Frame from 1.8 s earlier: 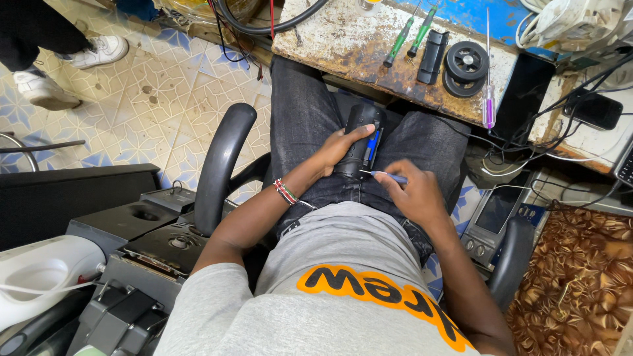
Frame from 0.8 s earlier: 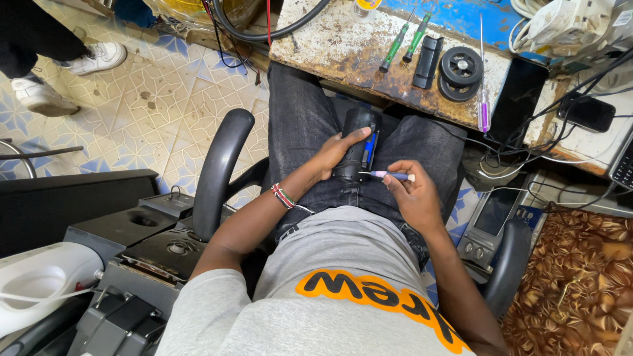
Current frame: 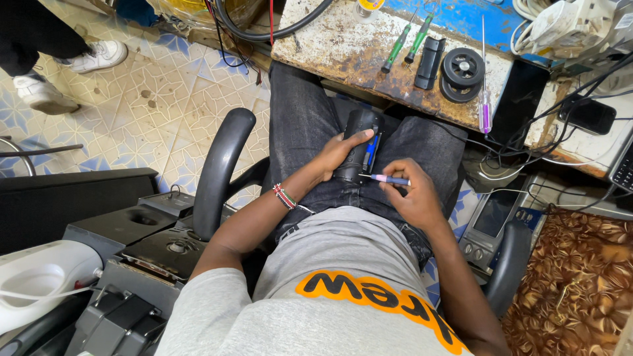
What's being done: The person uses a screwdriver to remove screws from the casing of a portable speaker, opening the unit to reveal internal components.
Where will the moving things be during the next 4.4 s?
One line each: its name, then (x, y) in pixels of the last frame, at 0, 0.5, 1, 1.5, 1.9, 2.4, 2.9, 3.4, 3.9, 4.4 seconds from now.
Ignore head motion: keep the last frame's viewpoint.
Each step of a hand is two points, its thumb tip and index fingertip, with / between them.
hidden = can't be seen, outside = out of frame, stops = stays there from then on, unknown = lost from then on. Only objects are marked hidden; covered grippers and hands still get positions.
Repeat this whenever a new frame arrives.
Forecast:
right hand: (382, 184)/(387, 171) (389, 178)/(393, 171) (382, 179)/(388, 183) (382, 176)/(386, 189) (379, 181)/(384, 174) (382, 177)/(391, 186) (381, 181)/(388, 175) (381, 181)/(387, 174) (383, 178)/(389, 190) (389, 178)/(389, 174)

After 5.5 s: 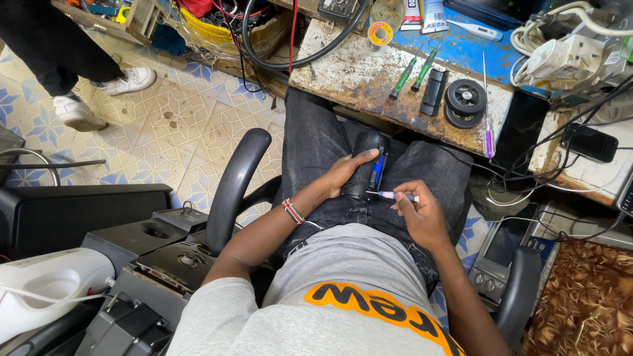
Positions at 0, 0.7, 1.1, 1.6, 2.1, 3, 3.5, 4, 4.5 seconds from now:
right hand: (400, 195)/(396, 191) (398, 192)/(397, 192) (400, 188)/(398, 208) (391, 194)/(395, 210) (387, 199)/(392, 199) (384, 199)/(387, 192) (385, 196)/(389, 198) (388, 194)/(393, 213) (384, 197)/(388, 188)

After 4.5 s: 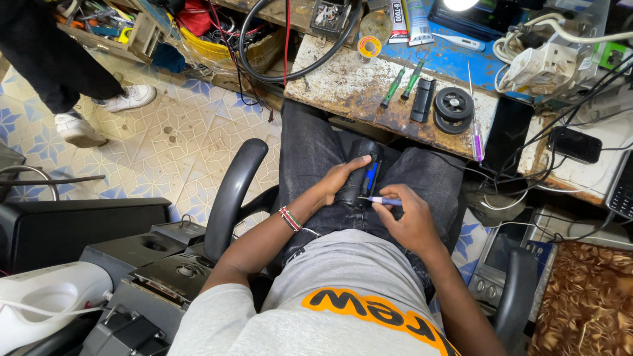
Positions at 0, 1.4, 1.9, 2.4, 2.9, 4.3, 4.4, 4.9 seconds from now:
black cylindrical portable speaker: (360, 174) (358, 173) (357, 165) (380, 167) (381, 221) (367, 221) stops
small purple and blue screwdriver: (383, 201) (378, 200) (397, 189) (428, 182) (421, 181) (408, 187) stops
left hand: (370, 159)/(367, 169) (367, 159)/(365, 169) (358, 146)/(369, 162) (363, 172)/(369, 143) (382, 255)/(385, 193) (379, 203)/(380, 165) (379, 211)/(384, 176) (375, 215)/(381, 179)
right hand: (379, 202)/(382, 193) (383, 204)/(381, 207) (398, 199)/(401, 186) (393, 201)/(404, 174) (393, 200)/(401, 171) (377, 215)/(383, 174) (374, 222)/(382, 181) (374, 220)/(384, 188)

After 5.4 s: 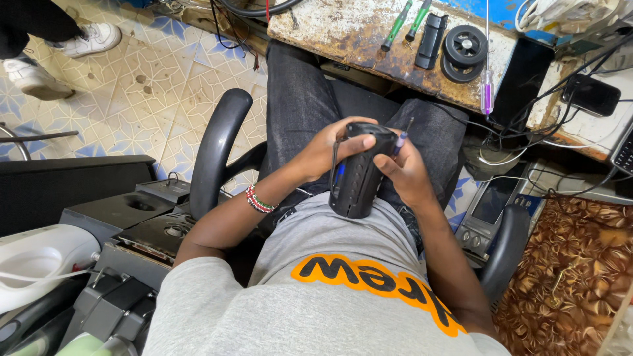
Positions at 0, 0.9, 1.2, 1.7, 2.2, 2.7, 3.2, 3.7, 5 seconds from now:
black cylindrical portable speaker: (360, 171) (360, 111) (370, 131) (374, 152) (359, 124) (358, 108) (387, 167) (358, 179) (355, 175)
small purple and blue screwdriver: (402, 139) (403, 144) (395, 143) (402, 157) (400, 149) (411, 136) (465, 129) (406, 139) (434, 160)
left hand: (372, 144)/(375, 121) (374, 141)/(364, 109) (381, 144)/(375, 117) (379, 155)/(375, 142) (366, 125)/(363, 116) (360, 130)/(352, 91) (325, 115)/(377, 126) (370, 177)/(375, 120) (363, 170)/(367, 121)
right hand: (374, 156)/(377, 133) (375, 161)/(389, 121) (356, 168)/(371, 126) (365, 166)/(372, 142) (372, 161)/(386, 127) (370, 157)/(384, 127) (461, 147)/(418, 120) (379, 160)/(377, 132) (430, 170)/(440, 150)

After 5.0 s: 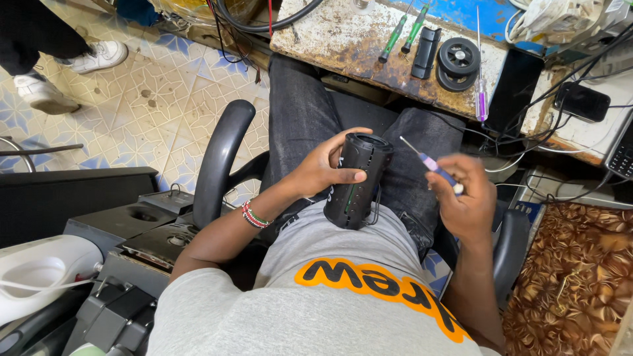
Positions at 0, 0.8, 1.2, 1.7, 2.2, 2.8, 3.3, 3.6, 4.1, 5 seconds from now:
black cylindrical portable speaker: (356, 181) (354, 182) (355, 183) (353, 183) (355, 186) (356, 189) (357, 190) (356, 189) (359, 189) (366, 203)
small purple and blue screwdriver: (432, 165) (424, 170) (418, 173) (415, 170) (417, 172) (418, 173) (419, 175) (419, 173) (417, 174) (428, 223)
left hand: (364, 176)/(367, 129) (359, 173)/(368, 130) (362, 176)/(371, 132) (360, 174)/(369, 131) (360, 177)/(371, 134) (364, 181)/(369, 149) (364, 183)/(368, 152) (368, 183)/(370, 152) (371, 184)/(370, 153) (365, 229)/(379, 160)
right hand: (429, 175)/(438, 156) (429, 169)/(431, 164) (432, 163)/(418, 180) (411, 172)/(419, 165) (415, 170)/(420, 163) (415, 169)/(413, 175) (415, 171)/(418, 170) (412, 170)/(416, 169) (419, 162)/(416, 185) (430, 220)/(423, 213)

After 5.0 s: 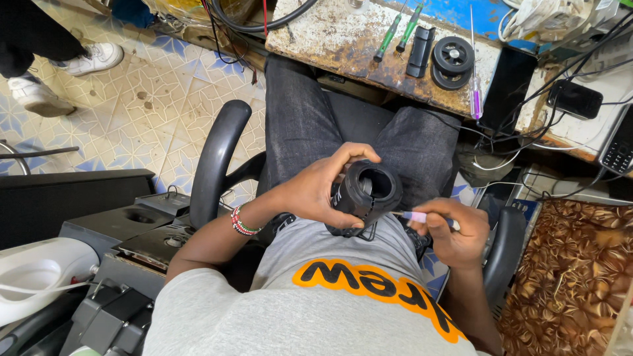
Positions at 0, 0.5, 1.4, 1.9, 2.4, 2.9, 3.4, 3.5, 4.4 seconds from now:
black cylindrical portable speaker: (362, 198) (359, 191) (353, 176) (340, 132) (343, 134) (344, 142) (348, 162) (355, 168) (371, 183)
small purple and blue screwdriver: (424, 218) (423, 195) (414, 156) (403, 155) (391, 161) (390, 168) (409, 174) (414, 164) (412, 178)
left hand: (361, 224)/(375, 155) (362, 204)/(379, 146) (361, 159)/(365, 124) (332, 98)/(340, 109) (333, 104)/(332, 112) (337, 112)/(332, 111) (357, 149)/(348, 105) (365, 174)/(361, 106) (366, 212)/(389, 150)
right hand: (426, 215)/(419, 208) (409, 194)/(421, 188) (405, 158)/(419, 149) (406, 162)/(406, 145) (359, 172)/(377, 149) (356, 181)/(376, 161) (382, 181)/(383, 162) (391, 175)/(390, 152) (368, 212)/(399, 159)

